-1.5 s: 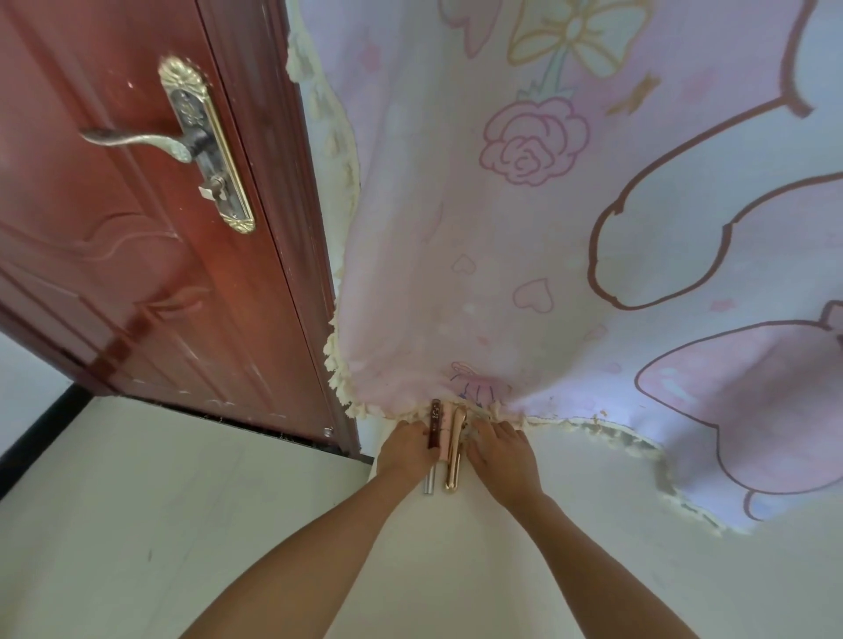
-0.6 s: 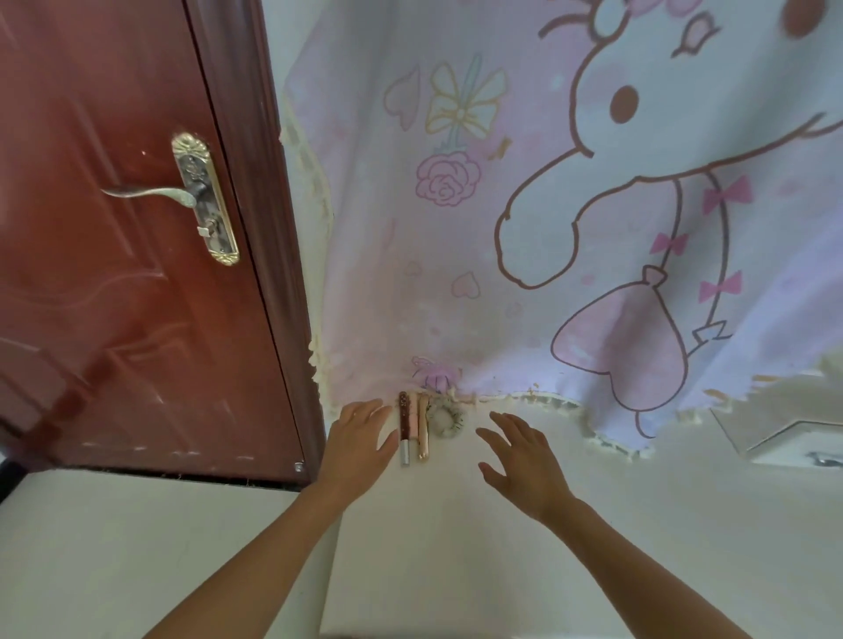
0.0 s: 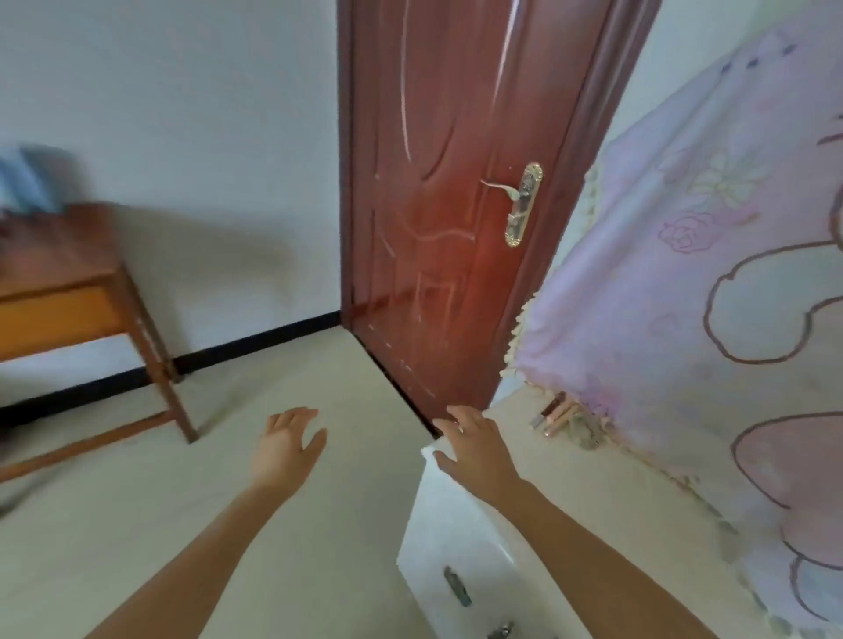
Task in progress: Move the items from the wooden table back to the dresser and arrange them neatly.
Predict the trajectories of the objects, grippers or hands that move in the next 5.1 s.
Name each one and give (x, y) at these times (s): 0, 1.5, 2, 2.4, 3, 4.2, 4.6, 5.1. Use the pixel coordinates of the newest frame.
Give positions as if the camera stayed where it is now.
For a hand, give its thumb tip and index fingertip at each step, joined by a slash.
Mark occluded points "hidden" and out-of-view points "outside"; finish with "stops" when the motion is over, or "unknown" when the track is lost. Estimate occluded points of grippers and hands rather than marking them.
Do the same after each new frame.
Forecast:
left hand: (319, 427)/(313, 406) outside outside outside outside outside outside outside
right hand: (437, 454)/(441, 436) outside outside outside outside outside outside outside

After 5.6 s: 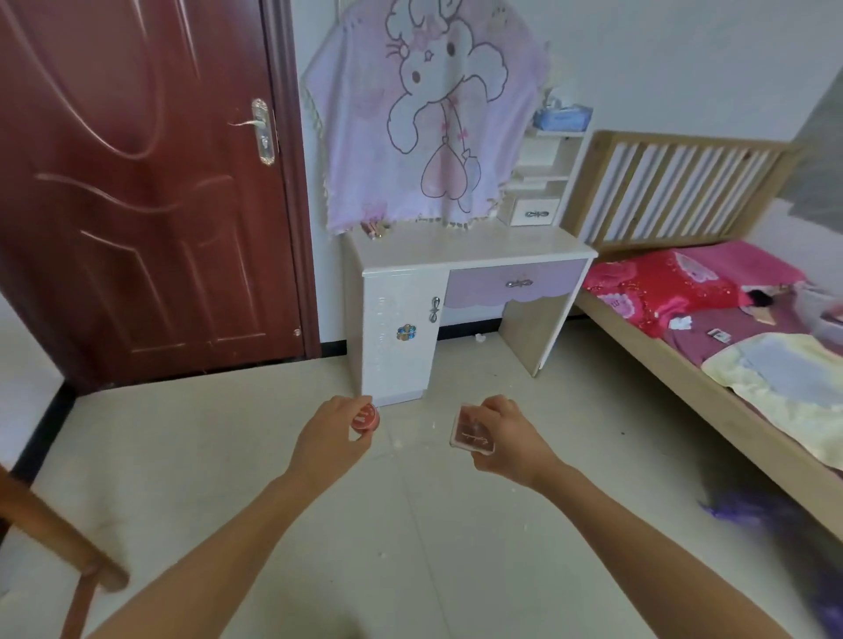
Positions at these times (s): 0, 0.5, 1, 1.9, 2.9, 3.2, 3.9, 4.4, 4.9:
small round pink blush pot: (365, 419) (399, 287) (436, 241) (393, 236) (389, 232) stops
small square eyeshadow compact: (473, 431) (481, 300) (498, 249) (440, 236) (427, 231) (416, 232) (396, 238) stops
left hand: (368, 429)/(368, 397) (402, 292)/(401, 272) (440, 243)/(435, 228) (398, 231)/(392, 228) (390, 232)/(386, 237) (385, 227)/(378, 235) (379, 242)/(376, 258) (367, 229)/(347, 240) (361, 271)/(339, 272)
right hand: (476, 450)/(460, 407) (481, 310)/(473, 286) (499, 255)/(491, 237) (441, 236)/(432, 229) (429, 230)/(420, 221) (419, 231)/(409, 223) (401, 235)/(392, 230) (388, 220)/(379, 219) (387, 263)/(376, 258)

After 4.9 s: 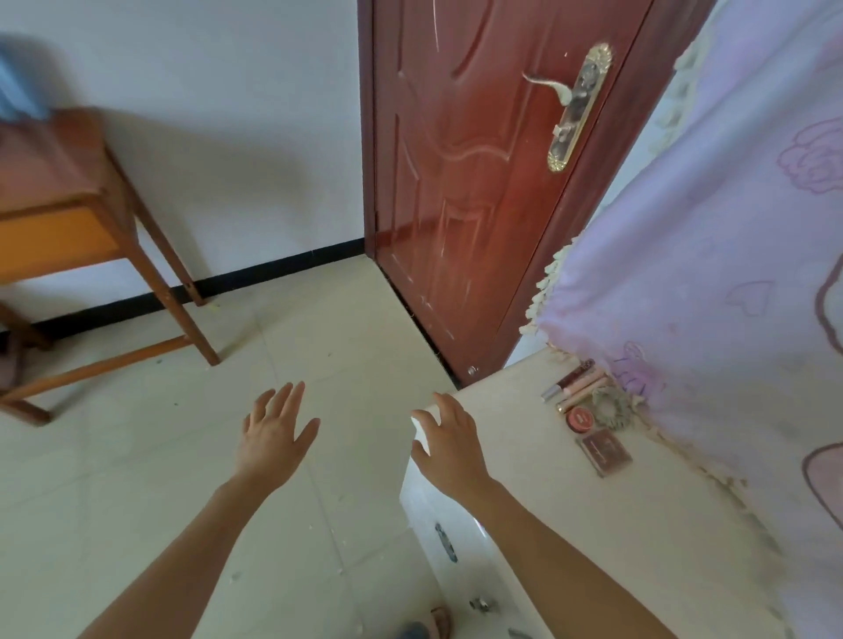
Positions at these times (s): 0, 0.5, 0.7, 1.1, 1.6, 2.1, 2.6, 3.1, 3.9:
left hand: (315, 414)/(297, 376) outside outside outside outside outside outside outside outside
right hand: (418, 457)/(416, 428) (67, 531)/(71, 489) outside outside outside outside outside outside outside

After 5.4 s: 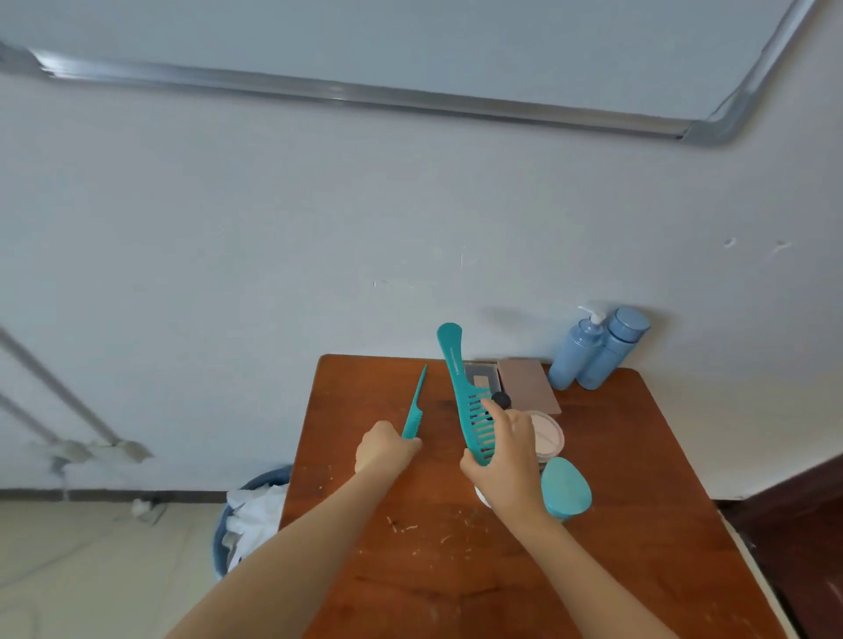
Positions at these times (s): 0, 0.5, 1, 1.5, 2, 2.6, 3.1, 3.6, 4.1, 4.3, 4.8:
teal rat-tail comb: (415, 412) (336, 424) (323, 385) (404, 630) hidden hidden hidden hidden hidden hidden hidden
teal wide-tooth comb: (468, 395) (399, 409) (423, 405) outside hidden hidden hidden hidden hidden hidden hidden
left hand: (418, 438)/(397, 440) (342, 458)/(333, 462) (303, 422)/(299, 418) outside unknown
right hand: (463, 444)/(483, 396) (401, 461)/(411, 412) (400, 481)/(421, 432) outside unknown

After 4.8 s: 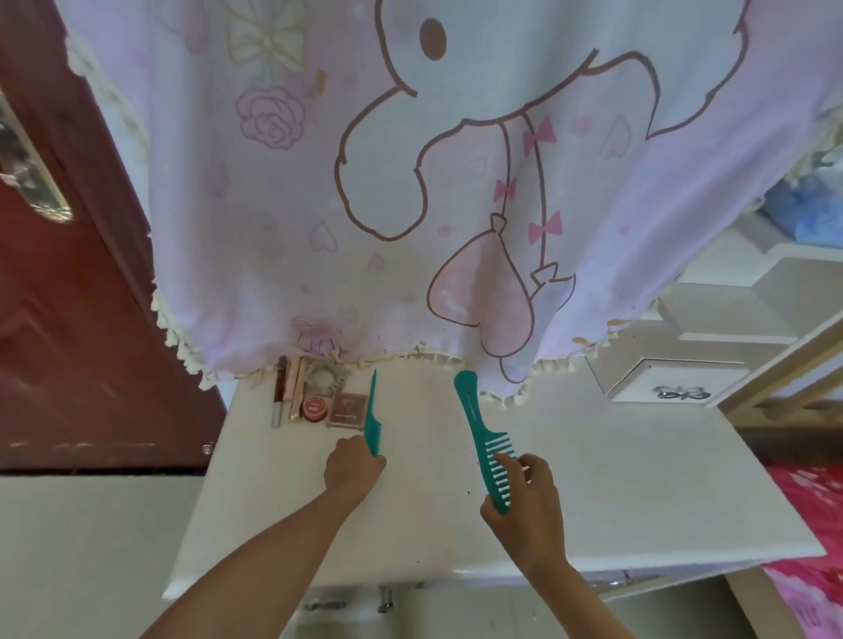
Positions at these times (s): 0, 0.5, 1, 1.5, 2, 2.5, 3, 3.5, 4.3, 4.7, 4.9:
teal wide-tooth comb: (485, 439) (433, 429) (394, 405) (390, 409) stops
left hand: (381, 455)/(362, 450) (345, 491)/(321, 484) (296, 498)/(283, 507) (306, 508)/(284, 484) (216, 601)/(174, 590) outside unknown
right hand: (482, 523)/(491, 462) (437, 487)/(443, 445) (388, 445)/(405, 420) (391, 431)/(400, 410) (357, 510)/(347, 489) outside unknown

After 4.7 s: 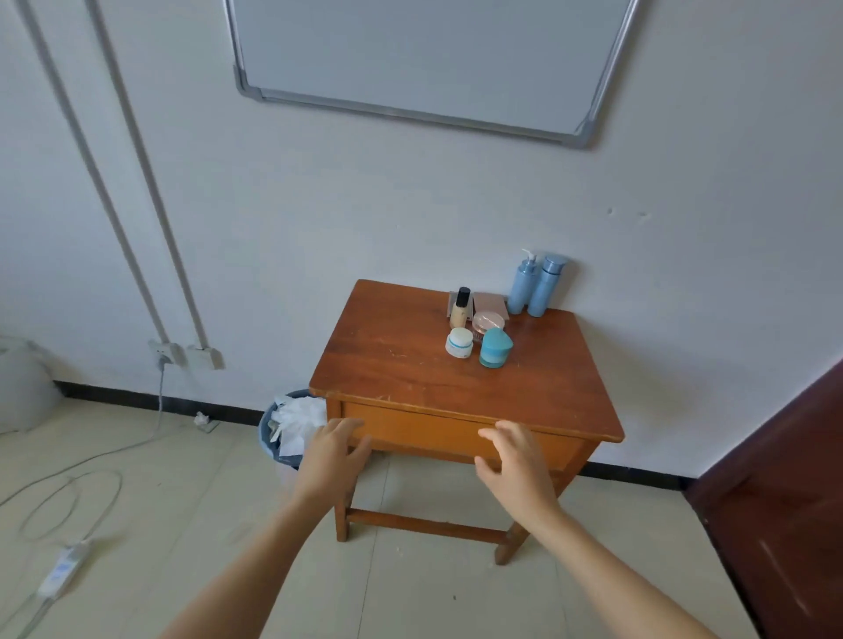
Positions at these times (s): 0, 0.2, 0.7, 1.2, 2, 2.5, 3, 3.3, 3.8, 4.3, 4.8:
small white cream jar: (460, 343) (460, 343) (460, 343) (462, 347) (508, 377) (588, 604) outside outside hidden hidden hidden
teal cream jar: (495, 348) (495, 348) (495, 348) (493, 348) (544, 420) outside hidden hidden hidden hidden hidden
left hand: (366, 431)/(361, 416) (394, 412)/(391, 399) (449, 340)/(442, 330) (471, 348)/(458, 323) (509, 383)/(526, 351) (570, 622)/(628, 576) outside unknown
right hand: (477, 456)/(481, 430) (496, 430)/(499, 408) (496, 348)/(499, 331) (480, 351)/(489, 327) (513, 403)/(552, 392) outside unknown

